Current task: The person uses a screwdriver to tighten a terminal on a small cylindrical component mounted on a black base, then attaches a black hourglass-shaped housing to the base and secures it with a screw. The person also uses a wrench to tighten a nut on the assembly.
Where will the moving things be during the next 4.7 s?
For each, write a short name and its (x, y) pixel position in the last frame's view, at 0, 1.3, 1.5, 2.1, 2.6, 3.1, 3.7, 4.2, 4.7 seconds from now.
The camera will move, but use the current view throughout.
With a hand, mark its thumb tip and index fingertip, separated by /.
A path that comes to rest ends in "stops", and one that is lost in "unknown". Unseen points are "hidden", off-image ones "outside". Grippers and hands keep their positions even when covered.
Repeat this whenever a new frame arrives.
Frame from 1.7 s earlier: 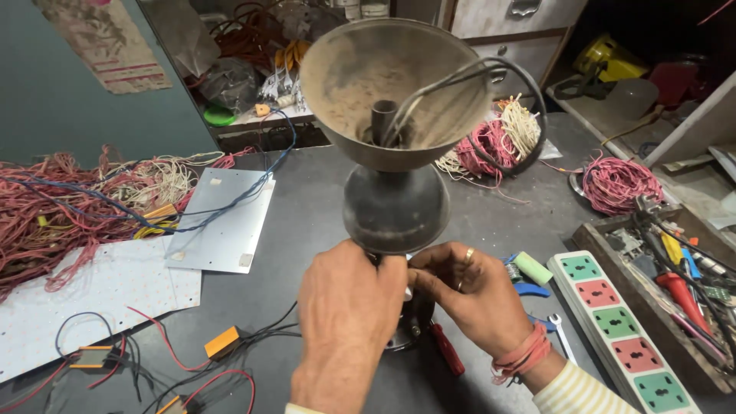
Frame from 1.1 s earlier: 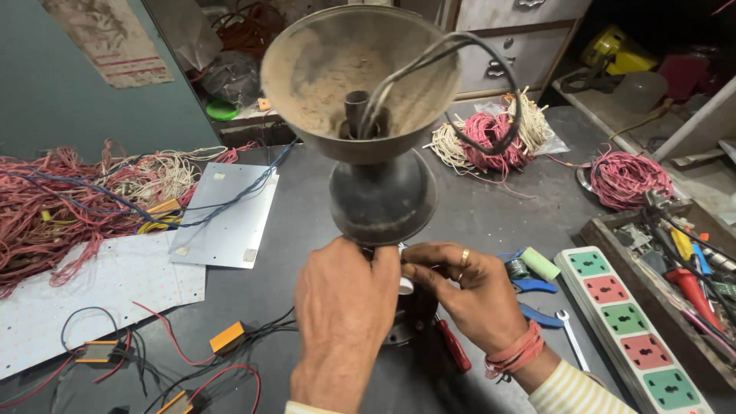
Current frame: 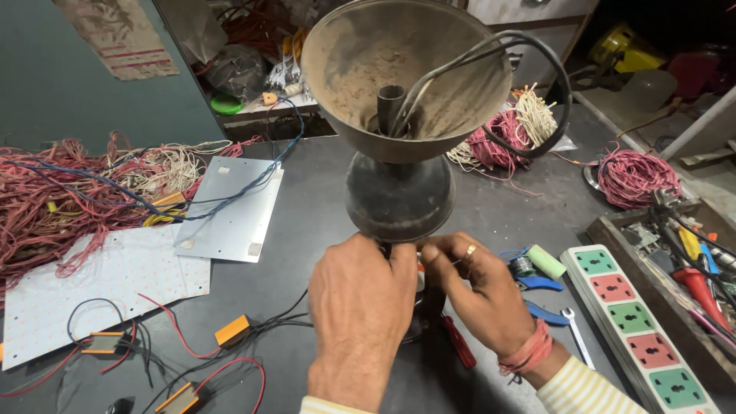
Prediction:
black hourglass-shaped housing with rod and cable: (401, 153) (392, 153) (398, 154) (400, 157) (412, 160) (413, 158) (397, 154) (395, 155) (381, 156)
left hand: (409, 234)/(391, 266) (402, 231)/(384, 257) (406, 232)/(387, 262) (405, 234)/(385, 263) (412, 241)/(388, 263) (413, 239)/(389, 264) (402, 234)/(384, 260) (401, 234)/(385, 260) (394, 236)/(382, 271)
right hand: (426, 264)/(419, 253) (432, 265)/(418, 250) (443, 263)/(423, 251) (417, 269)/(418, 253) (417, 262)/(414, 249) (436, 261)/(419, 249) (419, 269)/(426, 253) (416, 270)/(416, 251) (412, 272)/(414, 258)

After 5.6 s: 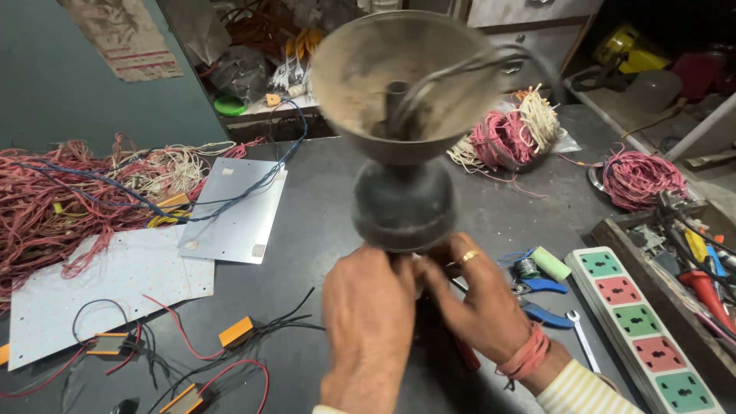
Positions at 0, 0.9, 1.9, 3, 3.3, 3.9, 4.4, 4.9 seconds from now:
black hourglass-shaped housing with rod and cable: (405, 155) (409, 156) (393, 154) (390, 153) (396, 153) stops
right hand: (424, 272)/(424, 255) (423, 266)/(421, 250) (437, 265)/(418, 253) (418, 271)/(422, 248) (419, 270)/(423, 243) (421, 269)/(421, 238) (420, 271)/(421, 241) (439, 266)/(421, 241)

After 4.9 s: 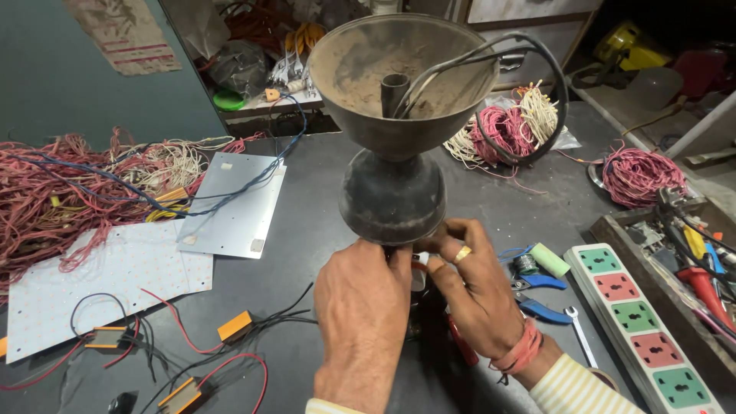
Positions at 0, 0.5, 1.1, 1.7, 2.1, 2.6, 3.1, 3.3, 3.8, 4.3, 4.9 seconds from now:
black hourglass-shaped housing with rod and cable: (397, 149) (405, 149) (402, 150) (398, 150) (404, 150) (406, 150) (413, 152) (404, 153) (370, 151) (344, 152) (343, 152)
small silver wrench: hidden hidden hidden hidden hidden hidden hidden hidden (517, 310) (521, 315) (496, 285)
left hand: (407, 243)/(386, 257) (411, 243)/(390, 259) (410, 240)/(390, 260) (407, 239)/(388, 259) (411, 239)/(390, 259) (413, 244)/(390, 253) (415, 245)/(395, 259) (407, 245)/(387, 258) (393, 239)/(374, 251) (384, 235)/(364, 254) (384, 234)/(365, 251)
right hand: (439, 262)/(420, 237) (443, 262)/(425, 238) (442, 260)/(421, 238) (443, 264)/(425, 237) (425, 268)/(421, 238) (417, 268)/(419, 235) (421, 271)/(419, 230) (445, 247)/(448, 225) (538, 349)/(541, 324) (534, 342)/(532, 302) (499, 298)/(488, 270)

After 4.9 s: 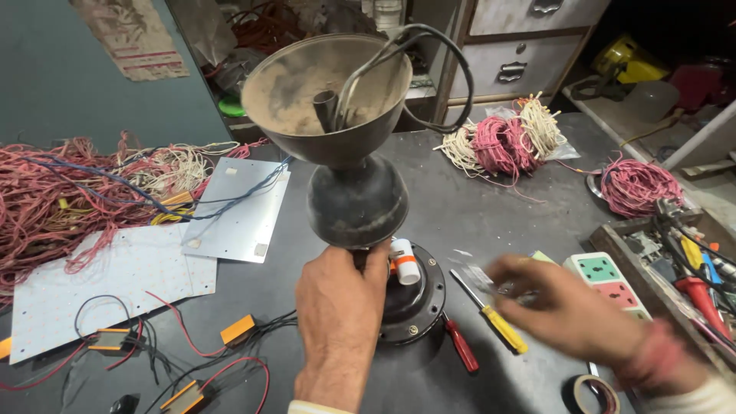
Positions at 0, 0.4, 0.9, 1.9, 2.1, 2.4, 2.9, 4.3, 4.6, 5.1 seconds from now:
black hourglass-shaped housing with rod and cable: (347, 159) (346, 160) (349, 157) (375, 161) (435, 193) (400, 176) (420, 159) (429, 172) (433, 173) (430, 165)
small silver wrench: (497, 292) (412, 282) (407, 282) (421, 256) (468, 231) (448, 247) (451, 248) (456, 227) (464, 224) (471, 223)
left hand: (386, 240)/(367, 257) (387, 240)/(369, 252) (389, 237)/(370, 256) (391, 249)/(372, 258) (383, 277)/(377, 264) (416, 278)/(394, 266) (397, 244)/(393, 236) (409, 247)/(401, 247) (407, 249)/(404, 250) (418, 249)/(403, 246)
right hand: (499, 305)/(489, 277) (420, 311)/(418, 282) (405, 315)/(406, 279) (429, 267)/(416, 253) (444, 246)/(436, 238) (431, 260)/(429, 257) (436, 261)/(429, 256) (454, 234)/(437, 249) (462, 230)/(441, 244) (473, 217)/(454, 224)

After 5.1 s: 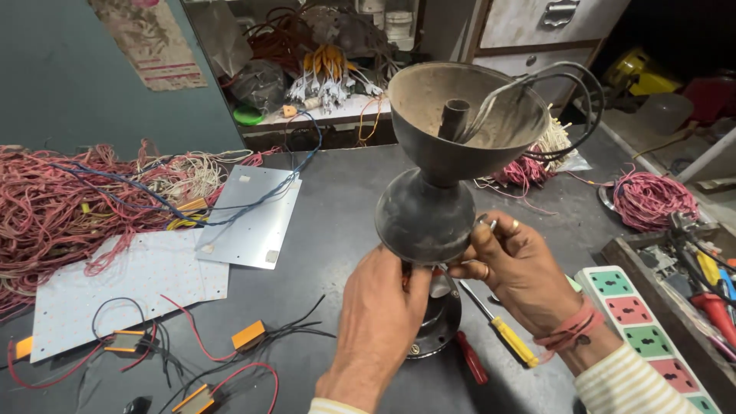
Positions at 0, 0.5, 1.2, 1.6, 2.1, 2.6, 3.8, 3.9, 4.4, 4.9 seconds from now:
black hourglass-shaped housing with rod and cable: (440, 176) (422, 169) (418, 163) (435, 184) (429, 182) (425, 185) (412, 183) (403, 181) (409, 179) (409, 179)
small silver wrench: (481, 233) (471, 240) (456, 243) (469, 243) (458, 263) (461, 257) (478, 240) (478, 256) (458, 270) (441, 301)
left hand: (427, 259)/(412, 255) (411, 254)/(405, 254) (408, 252)/(397, 260) (414, 265)/(405, 265) (411, 262)/(401, 267) (406, 266)/(398, 266) (402, 264)/(394, 272) (401, 260)/(392, 267) (406, 258)/(402, 261) (406, 260)/(399, 262)
right hand: (483, 228)/(463, 234) (472, 244)/(448, 228) (469, 239)/(463, 223) (479, 224)/(469, 232) (472, 247)/(479, 278) (477, 234)/(475, 255) (512, 245)/(488, 238) (504, 257)/(488, 256) (462, 280)/(461, 269) (427, 319)/(438, 298)

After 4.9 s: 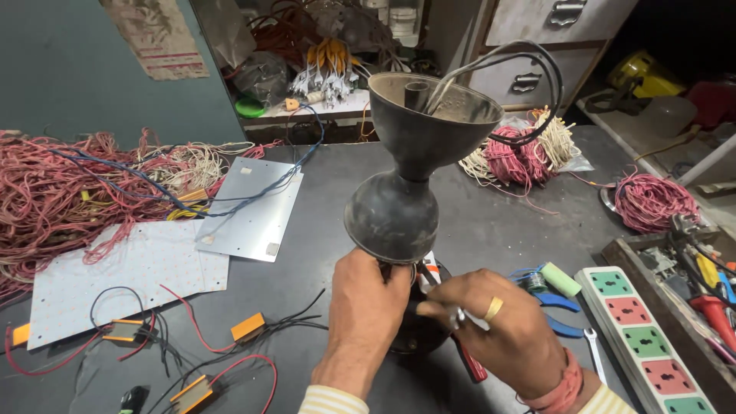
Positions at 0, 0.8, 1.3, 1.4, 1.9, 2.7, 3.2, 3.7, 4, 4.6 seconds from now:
black hourglass-shaped housing with rod and cable: (412, 175) (408, 175) (427, 180) (437, 186) (437, 187) (430, 182) (426, 181) (443, 187) (439, 183) (434, 180)
small silver wrench: (442, 297) (431, 312) (449, 281) (453, 266) (468, 256) (440, 311) (439, 299) (455, 278) (489, 248) (442, 312)
right hand: (427, 315)/(438, 294) (423, 317)/(425, 303) (441, 289)/(442, 269) (443, 281)/(444, 265) (456, 267)/(458, 258) (450, 320)/(436, 304) (436, 309)/(433, 289) (441, 290)/(450, 275) (494, 258)/(491, 247) (449, 321)/(439, 304)

